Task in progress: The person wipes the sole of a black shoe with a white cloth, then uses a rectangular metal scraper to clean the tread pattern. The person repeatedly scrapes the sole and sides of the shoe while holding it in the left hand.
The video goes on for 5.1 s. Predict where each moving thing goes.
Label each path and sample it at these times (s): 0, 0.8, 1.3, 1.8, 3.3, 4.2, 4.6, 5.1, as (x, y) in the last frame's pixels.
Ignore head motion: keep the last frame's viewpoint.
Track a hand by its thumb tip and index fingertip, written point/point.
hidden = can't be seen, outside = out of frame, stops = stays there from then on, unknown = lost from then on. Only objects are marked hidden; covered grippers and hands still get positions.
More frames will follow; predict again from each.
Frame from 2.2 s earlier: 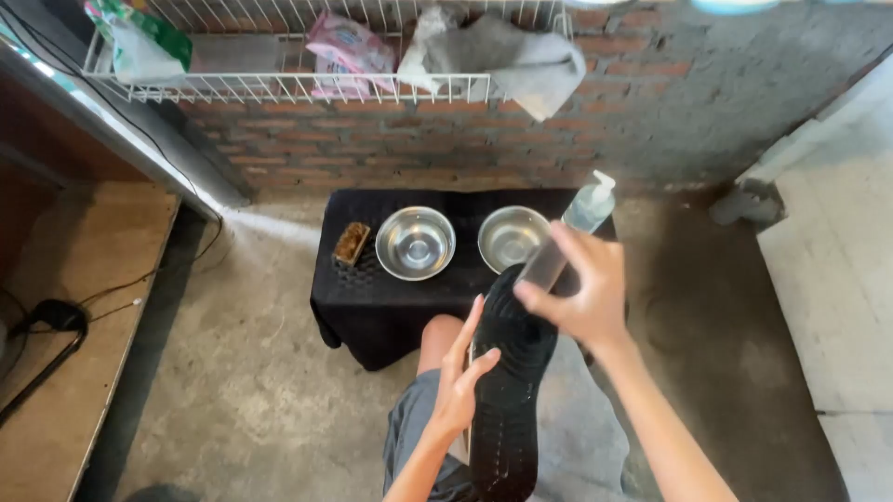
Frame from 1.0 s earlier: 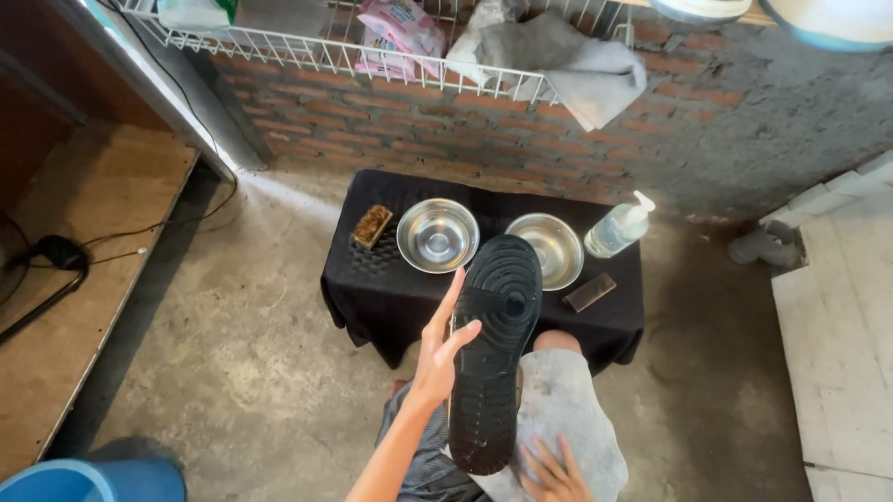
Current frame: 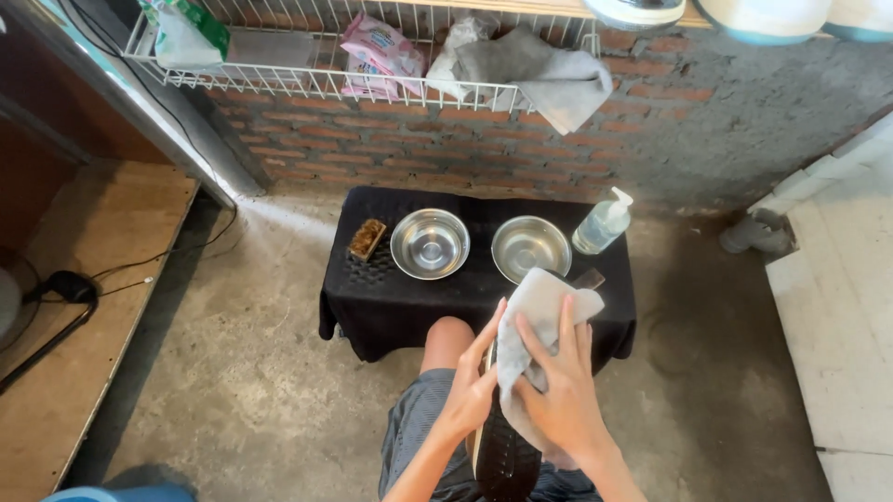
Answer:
black-soled sneaker: (498, 418) (501, 405) (506, 422) (509, 417) (491, 332) (484, 323) (488, 332) (467, 329)
white wiping cloth: (537, 342) (544, 334) (539, 360) (548, 375) (530, 355) (509, 383) (547, 366) (516, 411)
left hand: (512, 354)/(505, 302) (510, 349)/(499, 298) (519, 365)/(503, 313) (525, 378)/(512, 316) (483, 363)/(470, 308) (468, 324)/(438, 277) (477, 330)/(447, 279) (439, 308)/(410, 265)
right hand: (513, 372)/(517, 318) (525, 335)/(544, 280) (521, 317)/(523, 283) (532, 283)/(521, 279) (494, 351)/(531, 296) (485, 414)/(505, 388) (510, 392)/(551, 321) (481, 464)/(509, 384)

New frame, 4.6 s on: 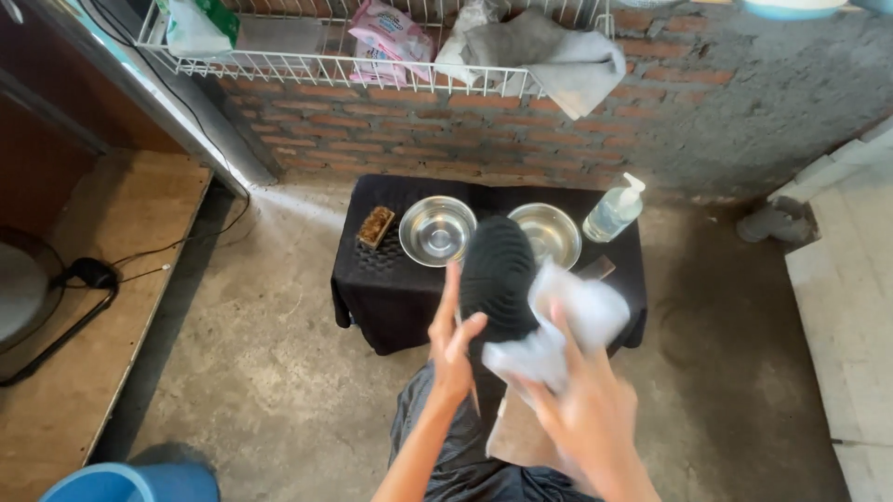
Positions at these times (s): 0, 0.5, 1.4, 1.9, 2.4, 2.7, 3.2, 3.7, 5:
black-soled sneaker: (493, 318) (472, 315) (521, 368) (519, 385) (542, 298) (518, 350) (479, 294) (465, 289) (465, 323)
white wiping cloth: (548, 349) (517, 396) (565, 320) (550, 312) (537, 350) (567, 336) (511, 340) (533, 346) (521, 365)
left hand: (481, 315)/(452, 265) (444, 293)/(415, 250) (515, 354)/(499, 296) (533, 358)/(493, 284) (531, 364)/(459, 287) (530, 352)/(462, 274) (503, 314)/(419, 252) (477, 294)/(410, 241) (448, 305)/(400, 248)
right hand: (514, 377)/(556, 307) (485, 447)/(513, 369) (564, 266)/(566, 293) (522, 324)/(520, 278) (502, 383)/(497, 331) (569, 318)/(571, 317) (502, 357)/(516, 304) (514, 354)/(489, 316) (533, 394)/(507, 368)

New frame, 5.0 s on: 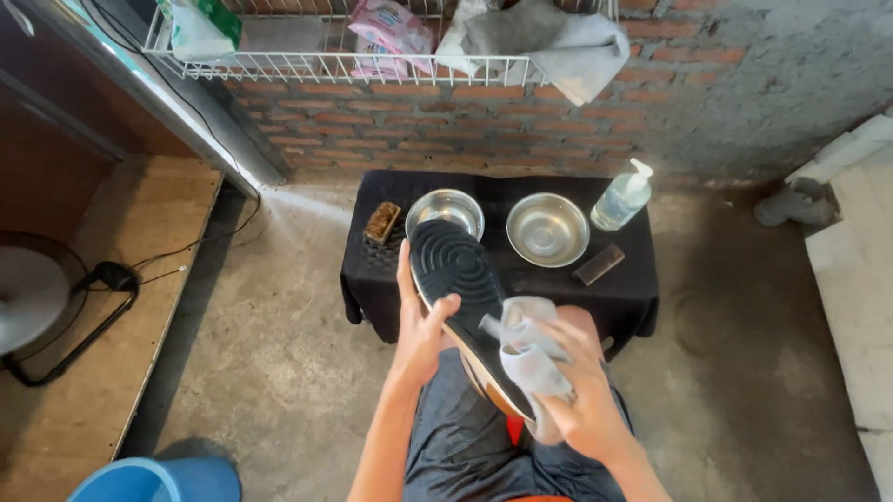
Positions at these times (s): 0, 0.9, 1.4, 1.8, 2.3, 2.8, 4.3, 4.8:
black-soled sneaker: (473, 315) (505, 343) (483, 321) (493, 315) (515, 330) (500, 313) (470, 300) (458, 295)
white wiping cloth: (530, 356) (663, 360) (599, 457) (579, 392) (586, 370) (637, 411) (579, 430) (605, 453)
left hand: (456, 298)/(407, 242) (473, 294)/(451, 243) (459, 277)/(432, 225) (474, 277)/(447, 224) (506, 301)/(472, 232) (483, 284)/(453, 228) (446, 264)/(418, 220) (434, 257)/(400, 201)
right hand: (543, 385)/(516, 359) (689, 349)/(692, 332) (568, 438)/(571, 427) (548, 399)/(543, 383) (581, 391)/(554, 366) (662, 410)/(648, 395) (591, 500)/(584, 500) (482, 487)/(486, 413)

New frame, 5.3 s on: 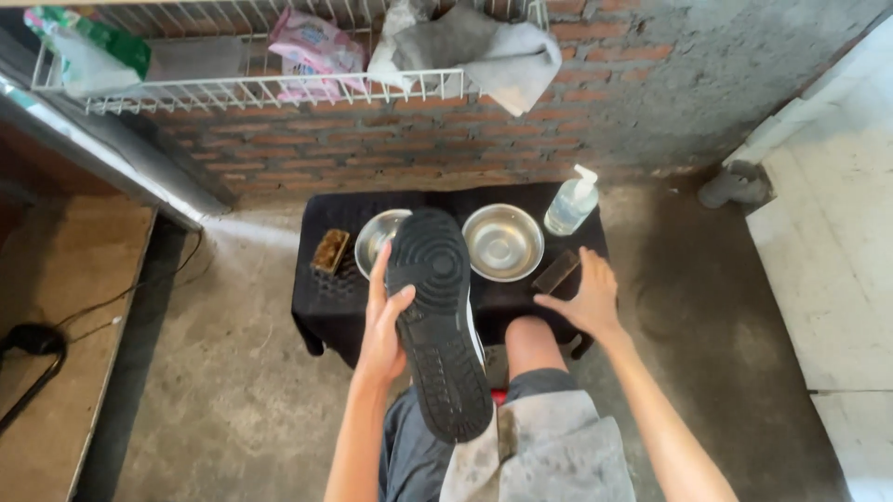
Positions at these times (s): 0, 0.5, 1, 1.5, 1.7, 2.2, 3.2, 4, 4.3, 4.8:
black-soled sneaker: (438, 326) (453, 343) (449, 340) (453, 344) (455, 343) (459, 345) (471, 328) (471, 324) (465, 327) (466, 332)
dark rectangular scraper brush: (557, 272) (534, 244) (498, 237) (497, 238) (498, 238) (517, 228) (493, 381) (501, 371) (498, 377) (514, 366)
left hand: (404, 287)/(378, 244) (426, 298)/(418, 264) (421, 296)/(414, 264) (424, 298)/(415, 264) (425, 296)/(417, 263) (427, 297)/(417, 264) (435, 307)/(416, 274) (437, 311)/(416, 278) (432, 310)/(409, 278) (431, 315)/(408, 282)
right hand: (533, 302)/(582, 248) (515, 259)/(536, 222) (486, 248)/(504, 214) (483, 246)/(505, 212) (486, 247)/(506, 212) (495, 242)/(541, 197) (482, 411)/(521, 327) (489, 389)/(530, 313) (487, 393)/(529, 315) (498, 383)/(542, 312)

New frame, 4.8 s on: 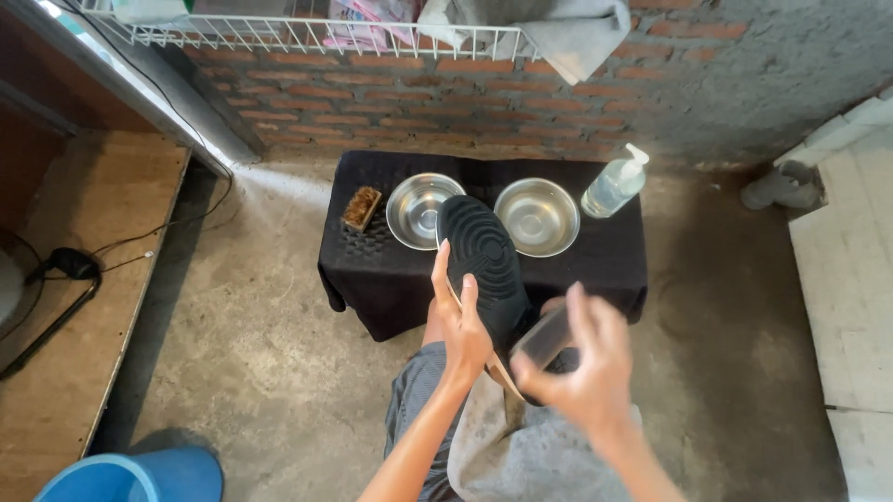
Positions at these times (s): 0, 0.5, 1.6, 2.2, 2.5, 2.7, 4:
dark rectangular scraper brush: (546, 339) (526, 375) (520, 353) (538, 330) (537, 325) (538, 307) (547, 315)
left hand: (463, 280)/(442, 244) (464, 277)/(444, 241) (462, 281)/(443, 244) (461, 280)/(441, 243) (462, 275)/(440, 238) (461, 268)/(442, 231) (459, 254)/(460, 238)
right hand: (522, 354)/(578, 288) (508, 390)/(561, 315) (502, 371)/(552, 297) (511, 350)/(571, 278) (508, 347)/(564, 274) (516, 330)/(567, 264) (522, 340)/(576, 268)

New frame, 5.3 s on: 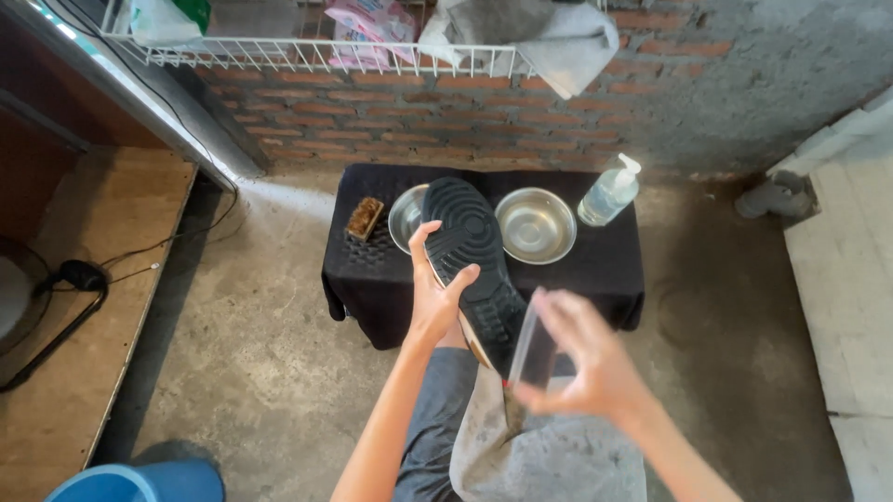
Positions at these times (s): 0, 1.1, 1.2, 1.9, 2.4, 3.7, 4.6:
dark rectangular scraper brush: (532, 349) (544, 326) (514, 375) (527, 365) (504, 399) (514, 327) (550, 352)
left hand: (475, 269)/(444, 225) (484, 272)/(455, 221) (484, 269)/(454, 218) (491, 275)/(462, 218) (490, 266)/(461, 208) (498, 275)/(471, 216) (483, 266)/(451, 210)
right hand: (516, 389)/(538, 300) (518, 377)/(544, 288) (502, 410)/(522, 317) (511, 408)/(534, 311) (491, 439)/(506, 343) (496, 377)/(516, 281) (527, 401)/(553, 316)

